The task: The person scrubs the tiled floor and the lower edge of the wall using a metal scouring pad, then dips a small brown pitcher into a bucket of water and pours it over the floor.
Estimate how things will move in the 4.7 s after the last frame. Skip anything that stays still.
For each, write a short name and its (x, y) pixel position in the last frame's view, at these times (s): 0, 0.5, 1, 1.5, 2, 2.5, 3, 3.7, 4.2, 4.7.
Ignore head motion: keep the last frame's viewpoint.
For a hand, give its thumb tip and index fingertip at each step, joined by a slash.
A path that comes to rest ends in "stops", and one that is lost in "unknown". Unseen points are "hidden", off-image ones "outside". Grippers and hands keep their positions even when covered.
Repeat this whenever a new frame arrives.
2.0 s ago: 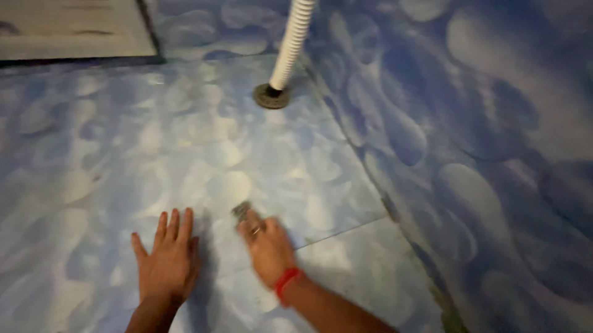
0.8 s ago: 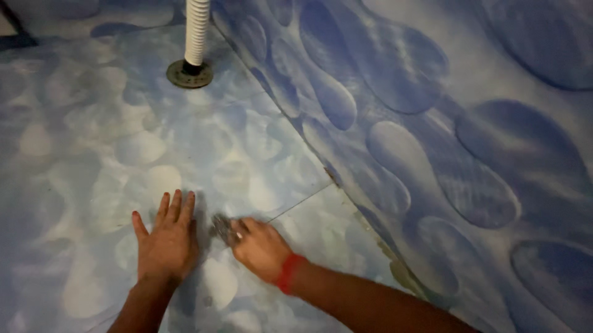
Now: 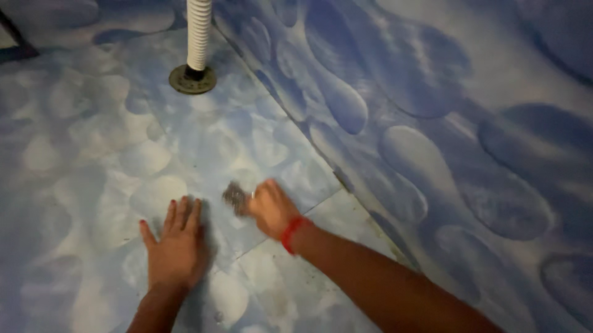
metal scouring pad: (235, 197) (238, 186) (194, 220) (236, 182) (251, 171) (287, 179) (243, 184) (296, 196) (284, 199) (304, 187)
left hand: (197, 239)/(196, 200) (186, 240)/(183, 198) (139, 227)/(127, 189) (117, 223)/(105, 192) (112, 233)/(102, 199) (151, 223)/(145, 191) (174, 214)/(167, 184) (197, 226)/(194, 196) (247, 208)/(251, 181) (252, 226)/(257, 192)
right hand: (261, 216)/(250, 218) (256, 212)/(243, 209) (232, 225)/(227, 206) (199, 220)/(200, 210) (247, 199)/(233, 190) (285, 205)/(280, 192) (244, 205)/(244, 202) (292, 216)/(292, 219) (295, 214)/(287, 199) (310, 202)/(307, 188)

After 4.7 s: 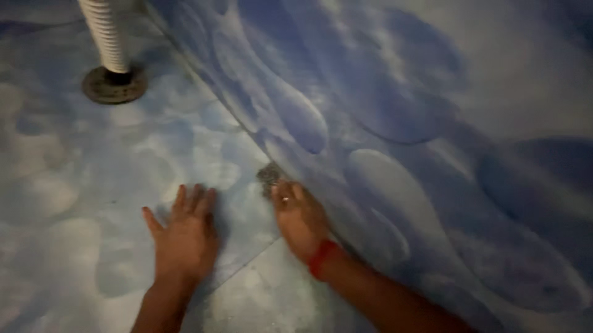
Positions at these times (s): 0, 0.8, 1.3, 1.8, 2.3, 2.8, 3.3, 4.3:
metal scouring pad: (270, 178) (255, 222) (241, 197) (244, 205) (247, 246) (241, 281) stops
left hand: (206, 231)/(210, 189) (160, 268)/(162, 226) (190, 268)/(194, 226) (196, 268)/(202, 223) (205, 268)/(218, 218) (211, 273)/(228, 223) (210, 263)/(232, 218) (189, 277)/(209, 230)
right hand: (278, 195)/(275, 178) (282, 237)/(272, 216) (278, 224)/(266, 201) (252, 240)/(245, 215) (262, 272)/(256, 237) (268, 254)/(287, 226) (298, 249)/(308, 235) (295, 254)/(289, 246)

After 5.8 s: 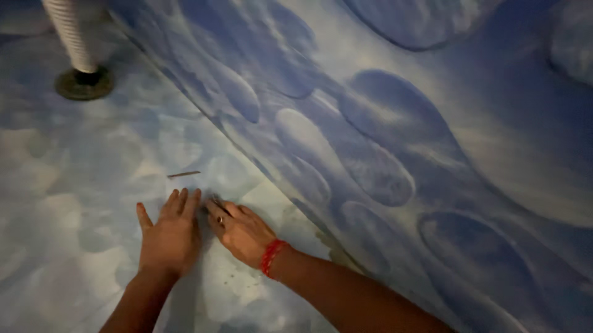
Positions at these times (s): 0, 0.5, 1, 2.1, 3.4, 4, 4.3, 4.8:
metal scouring pad: (215, 204) (213, 188) (235, 177) (234, 238) (136, 320) (181, 295) (235, 264) (237, 275)
left hand: (189, 226)/(193, 191) (195, 224)/(199, 184) (208, 223)/(218, 184) (200, 268)/(201, 229) (146, 313)/(137, 273) (164, 293)/(156, 254) (190, 270)/(186, 240) (199, 263)/(195, 236)
right hand: (229, 235)/(216, 217) (238, 218)/(228, 205) (254, 205)/(248, 191) (248, 263)/(232, 236) (148, 321)/(147, 304) (177, 311)/(176, 287) (232, 286)/(217, 257) (236, 294)/(226, 263)

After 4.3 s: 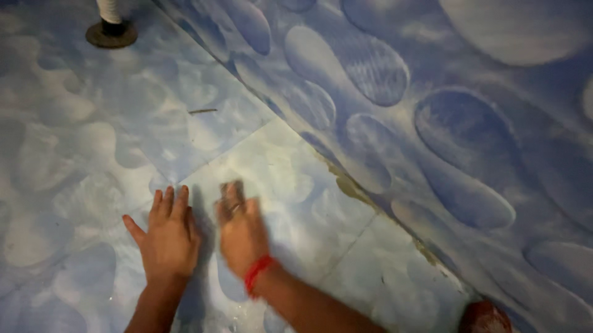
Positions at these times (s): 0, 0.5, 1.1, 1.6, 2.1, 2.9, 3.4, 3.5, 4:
metal scouring pad: (232, 192) (232, 208) (251, 173) (257, 159) (217, 226) (242, 169) (220, 172) (192, 190) (256, 180)
left hand: (188, 219)/(180, 190) (196, 212)/(189, 186) (218, 199)/(212, 175) (209, 207)/(205, 180) (184, 218)/(178, 188) (171, 231)/(167, 202) (182, 222)/(173, 196) (186, 226)/(177, 192) (216, 202)/(211, 178)
right hand: (231, 230)/(213, 202) (236, 239)/(223, 209) (257, 197)/(243, 176) (277, 186)/(257, 169) (231, 232)/(239, 230) (253, 202)/(239, 180) (231, 207)/(220, 183) (214, 218)/(203, 193) (265, 199)/(262, 181)

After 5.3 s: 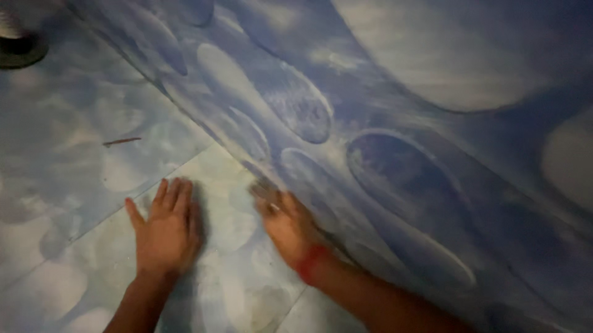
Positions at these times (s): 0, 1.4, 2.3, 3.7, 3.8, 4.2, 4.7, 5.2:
metal scouring pad: (263, 192) (100, 309) (130, 269) outside outside outside outside outside
left hand: (191, 209)/(184, 182) (74, 306)/(71, 260) outside outside outside outside outside outside
right hand: (271, 208)/(267, 196) (138, 313)/(137, 284) (133, 306)/(142, 292) outside outside outside outside outside

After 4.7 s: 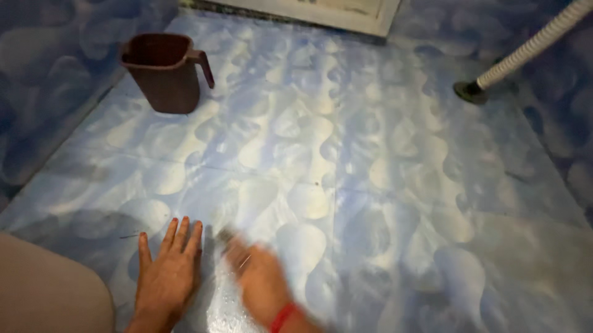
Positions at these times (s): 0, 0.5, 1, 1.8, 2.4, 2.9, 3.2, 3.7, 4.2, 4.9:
metal scouring pad: (227, 240) (175, 279) (121, 219) (277, 232) (244, 258) (315, 240) (311, 239) (301, 239) (307, 264) (376, 249)
left hand: (198, 258)/(199, 223) (146, 252)/(143, 222) (107, 222)/(84, 197) (161, 273)/(153, 246) (188, 266)/(179, 235) (234, 261)/(226, 230) (240, 259)/(233, 225) (274, 251)/(266, 221) (289, 256)/(285, 224) (317, 265)/(314, 230)
right hand: (256, 224)/(261, 237) (209, 243)/(215, 250) (137, 237)/(118, 219) (271, 245)/(276, 254) (267, 255)/(255, 253) (282, 278)/(302, 229) (304, 263)/(313, 260) (287, 285)/(294, 246) (302, 307)/(318, 267) (352, 287)/(367, 256)

